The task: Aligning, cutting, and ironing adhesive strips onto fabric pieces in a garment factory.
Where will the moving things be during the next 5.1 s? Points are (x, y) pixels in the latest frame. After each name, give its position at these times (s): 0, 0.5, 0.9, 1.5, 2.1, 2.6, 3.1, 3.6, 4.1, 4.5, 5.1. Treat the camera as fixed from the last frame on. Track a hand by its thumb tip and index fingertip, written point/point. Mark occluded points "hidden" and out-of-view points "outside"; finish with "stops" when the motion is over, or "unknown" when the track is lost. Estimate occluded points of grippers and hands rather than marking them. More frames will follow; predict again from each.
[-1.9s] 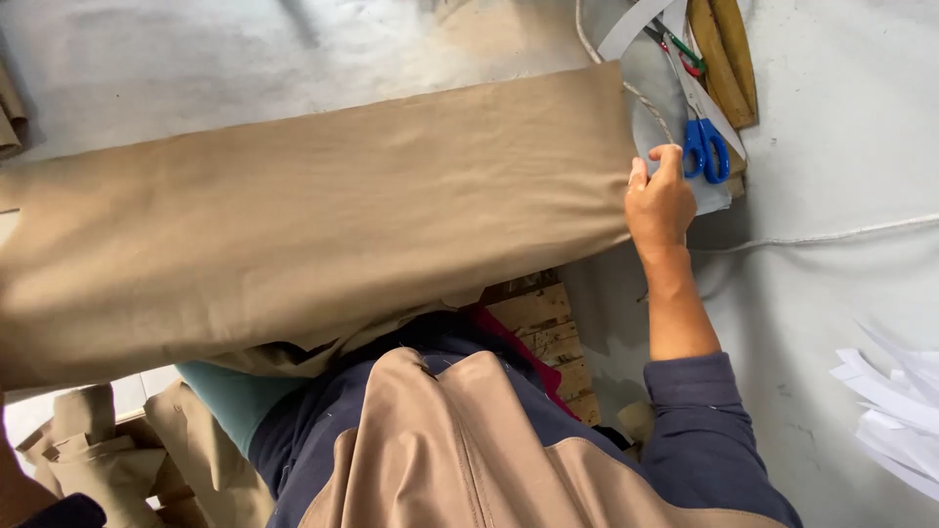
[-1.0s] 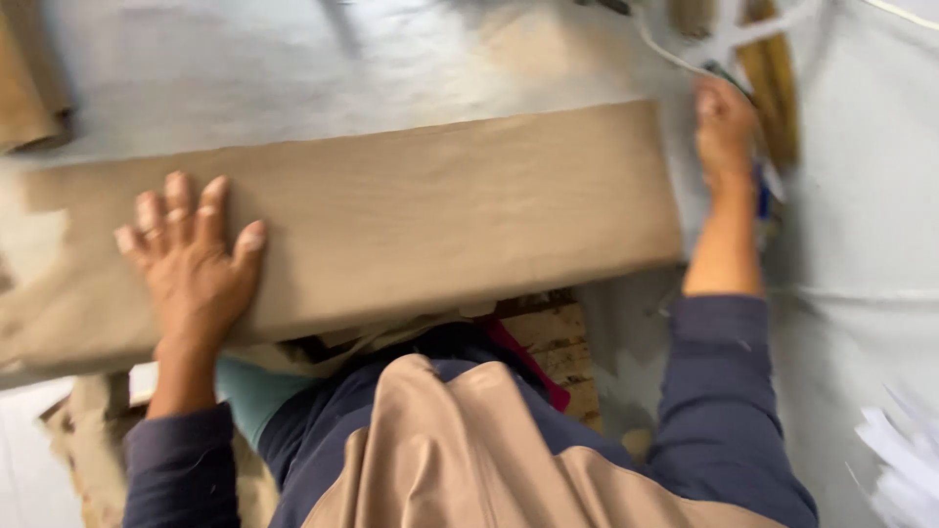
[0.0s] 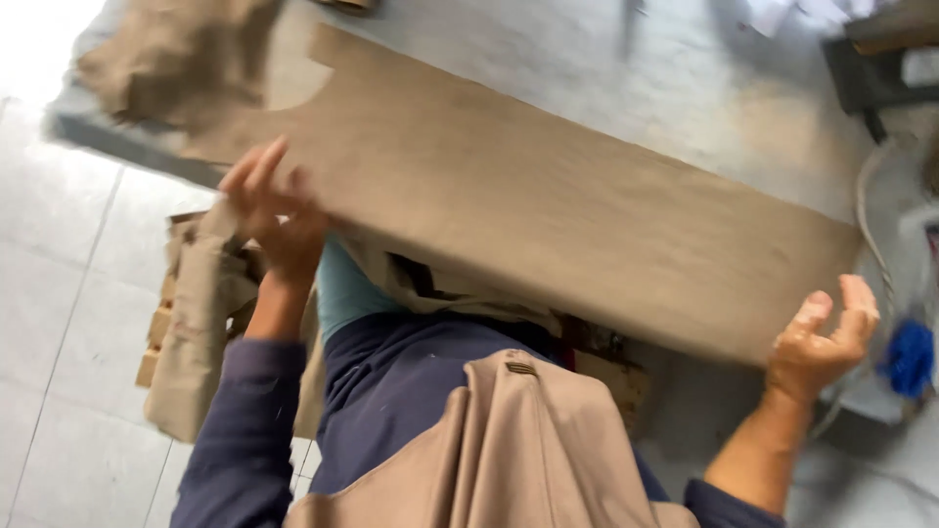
white adhesive strip: outside outside outside outside outside (848, 420) (840, 266) (800, 217) outside (900, 330) (596, 286)
left hand: (293, 171)/(283, 149) (455, 316)/(459, 288) (450, 298)/(443, 294) (370, 322)/(368, 306) (450, 313)/(457, 306) (590, 334)/(615, 342) (552, 203)/(556, 205) (536, 151)/(531, 124) (708, 298)/(734, 274) (639, 270)/(635, 268) (542, 84)/(558, 72)
right hand: (826, 301)/(844, 281) (834, 327)/(834, 313) (764, 328)/(786, 309) (866, 245)/(877, 234) (863, 256)/(856, 246) (714, 404)/(723, 365) (828, 284)/(813, 292) (828, 288)/(824, 291) (808, 321)/(752, 298) (721, 262)/(732, 268) (624, 398)/(603, 385)

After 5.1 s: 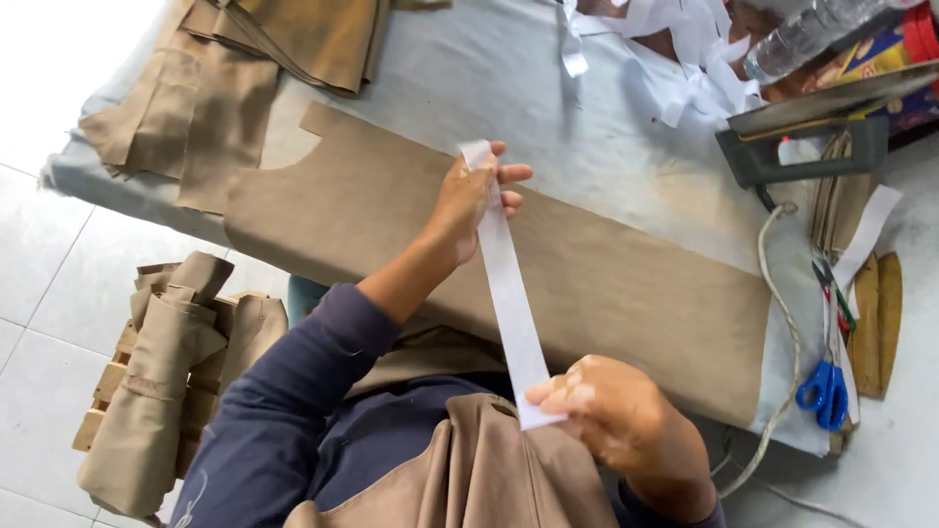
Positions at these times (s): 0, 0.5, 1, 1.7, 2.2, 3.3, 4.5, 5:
white adhesive strip: (506, 286) (534, 297) (521, 283) (519, 297) (517, 300) (475, 224) (478, 286) (426, 304)
left hand: (490, 160)/(504, 151) (520, 242)/(528, 221) (508, 244)/(515, 229) (502, 266)/(509, 258) (499, 275)/(506, 269) (424, 190)/(435, 194) (438, 243)/(441, 242) (421, 243)/(421, 237)
right hand: (557, 410)/(541, 401) (574, 214)/(578, 211) (534, 250)/(545, 249) (531, 267)/(545, 272) (525, 270)/(539, 276) (525, 278)/(532, 290) (527, 347)/(521, 347) (464, 387)/(468, 384)

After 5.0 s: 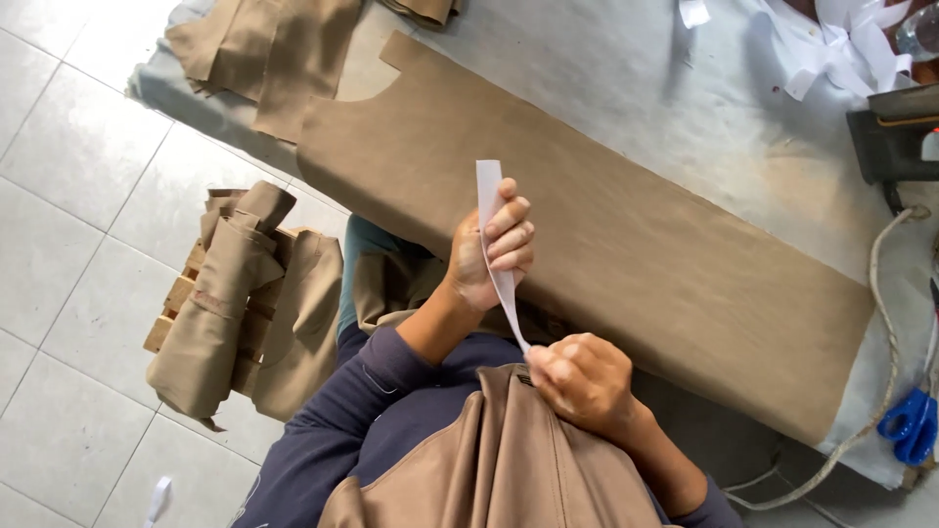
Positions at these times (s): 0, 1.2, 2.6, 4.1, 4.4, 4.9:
white adhesive strip: (499, 264) (583, 293) (654, 228) (595, 137) (567, 133) (560, 140)
blue-handled scissors: (917, 408) (917, 408) (917, 408) (642, 380) (596, 352) (591, 352)
left hand: (502, 199)/(504, 192) (600, 264)/(599, 258) (605, 303)/(630, 267) (584, 242)/(587, 178) (566, 237)/(566, 172) (561, 236)/(561, 172)
right hand: (529, 356)/(533, 354) (613, 268)/(610, 277) (624, 337)/(603, 321) (637, 435)/(617, 384) (585, 403)/(571, 373) (579, 401)/(570, 375)

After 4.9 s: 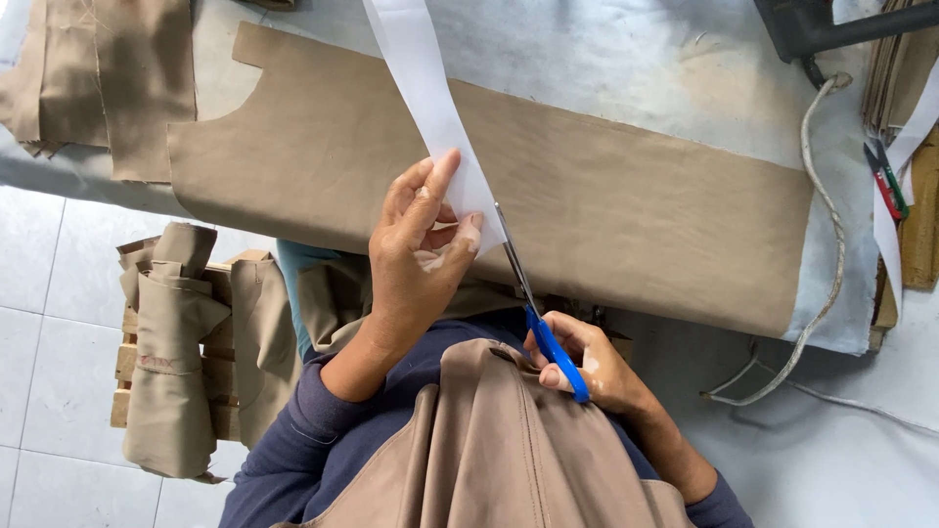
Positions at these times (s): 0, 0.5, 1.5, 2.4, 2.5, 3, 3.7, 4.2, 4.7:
white adhesive strip: (436, 117) (435, 119) (438, 118) (440, 123) (440, 123) (437, 121) (462, 120) (474, 120) (448, 122)
left hand: (472, 219)/(446, 153) (472, 223)/(446, 159) (475, 222)/(449, 157) (478, 222)/(450, 159) (479, 223)/(450, 159) (475, 224)/(450, 159) (487, 232)/(469, 170) (499, 240)/(482, 179) (483, 243)/(462, 186)
right hand: (536, 377)/(527, 348) (533, 375)/(527, 351) (535, 373)/(529, 351) (537, 375)/(529, 350) (536, 376)/(529, 350) (530, 373)/(528, 351) (529, 363)/(526, 344) (529, 357)/(527, 340) (515, 353)/(516, 340)

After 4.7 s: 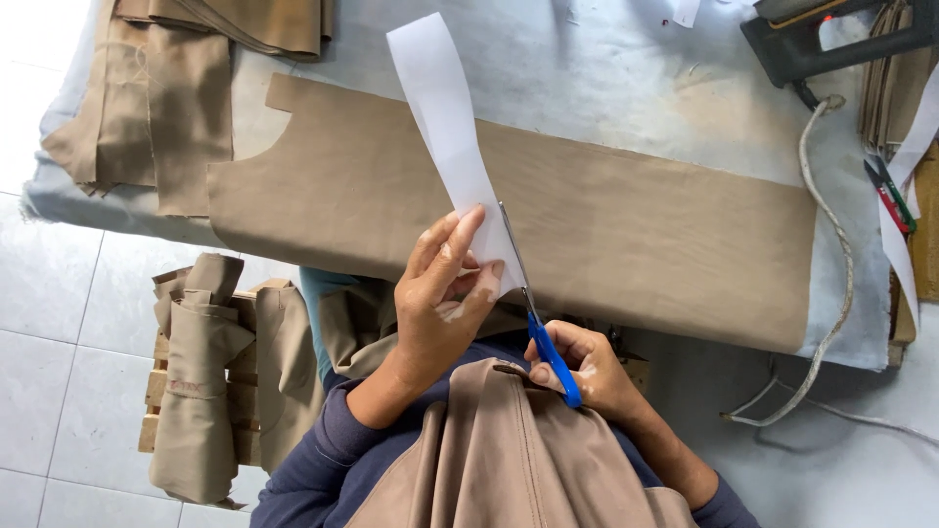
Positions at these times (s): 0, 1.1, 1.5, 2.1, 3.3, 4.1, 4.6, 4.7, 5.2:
white adhesive strip: (458, 155) (364, 185) (434, 196) (498, 202) (568, 242) (654, 205) (652, 205) (648, 207) (656, 205)
blue-handled scissors: (537, 329) (506, 289) (832, 288) (897, 278) stops
left hand: (492, 265)/(471, 213) (422, 292)/(383, 241) (402, 255)/(409, 242) (459, 251)/(495, 242) (412, 217)/(431, 181) (536, 174)/(516, 146) (521, 171)/(508, 151) (516, 171)/(504, 152) (523, 165)/(509, 146)
right hand: (527, 370)/(528, 358) (503, 310)/(496, 321) (812, 308)/(800, 296) (883, 304)/(906, 302) (731, 276)/(731, 276) (822, 243)/(825, 243) (821, 240)/(819, 235) stops

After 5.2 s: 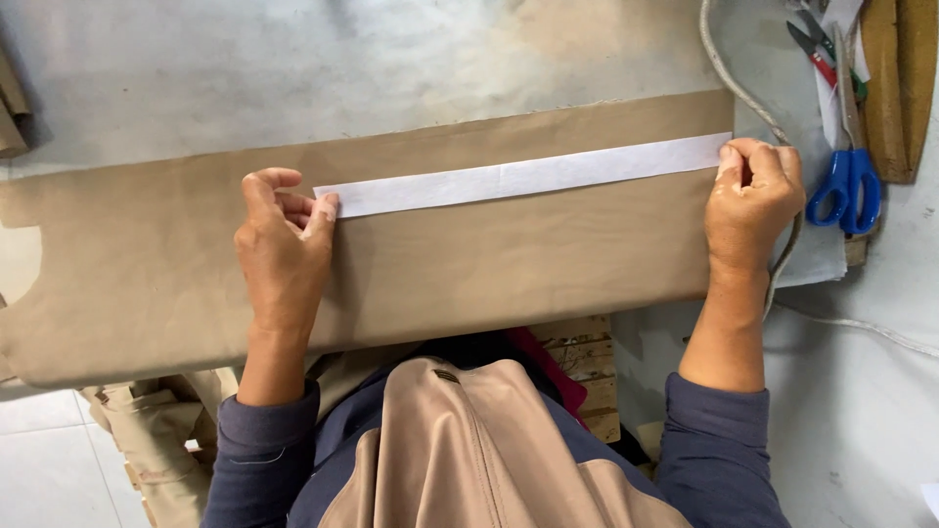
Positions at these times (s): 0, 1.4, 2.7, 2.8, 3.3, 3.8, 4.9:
white adhesive strip: (521, 177) (525, 174) (493, 190) (493, 187) (487, 188) (336, 209) (336, 209)
dark electric clothes iron: hidden hidden hidden (696, 104) (676, 160) (460, 220) (591, 181)
left hand: (327, 199)/(296, 184) (323, 202)/(275, 178) (313, 211)/(264, 186) (312, 209)/(261, 185) (308, 211)/(247, 188) (293, 216)/(240, 192) (293, 261)/(268, 210)
right hand: (735, 150)/(729, 149) (728, 172)/(722, 149) unknown

